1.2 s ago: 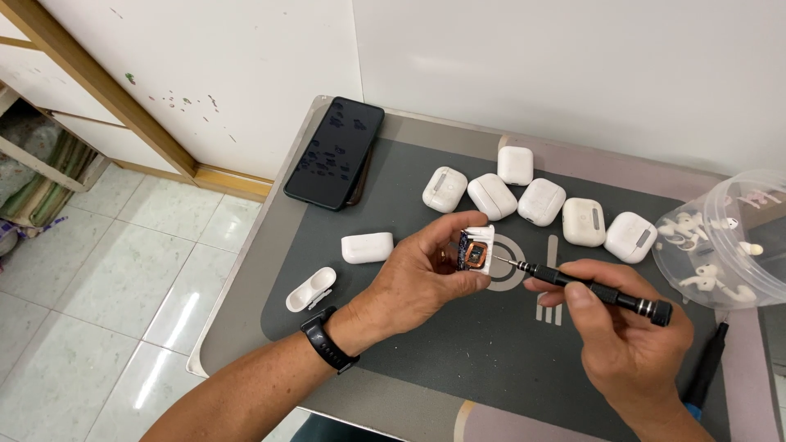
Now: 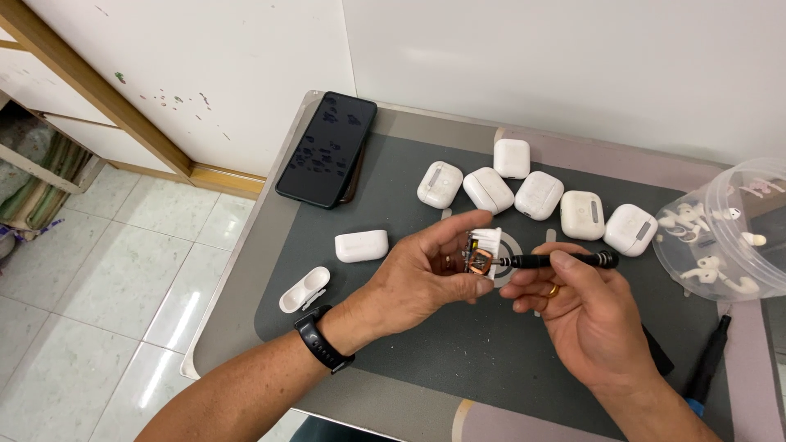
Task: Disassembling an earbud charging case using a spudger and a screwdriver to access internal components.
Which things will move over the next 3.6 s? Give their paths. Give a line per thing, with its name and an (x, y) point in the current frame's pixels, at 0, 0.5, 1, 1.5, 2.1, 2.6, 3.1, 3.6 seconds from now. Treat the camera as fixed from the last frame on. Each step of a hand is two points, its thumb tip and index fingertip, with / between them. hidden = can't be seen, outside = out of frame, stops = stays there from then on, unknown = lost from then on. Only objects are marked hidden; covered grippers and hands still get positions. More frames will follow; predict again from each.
white charging case insert with circuit board and copper coil: (483, 254) (481, 247) (476, 249) (504, 274) (499, 270) stops
black precision screwdriver with silver rings: (553, 260) (568, 258) (543, 321) (550, 338) stops
left hand: (487, 287)/(493, 216) (482, 274)/(487, 215) (478, 277)/(486, 216) (489, 296)/(507, 258) (498, 291)/(507, 247) (493, 287)/(504, 251) (493, 283)/(503, 263) (486, 284)/(499, 254)
right hand: (558, 258)/(533, 253) (571, 257)/(546, 251) (507, 303)/(570, 333) (537, 258)/(509, 266) (532, 261)/(509, 270) (520, 267)/(501, 263) stops

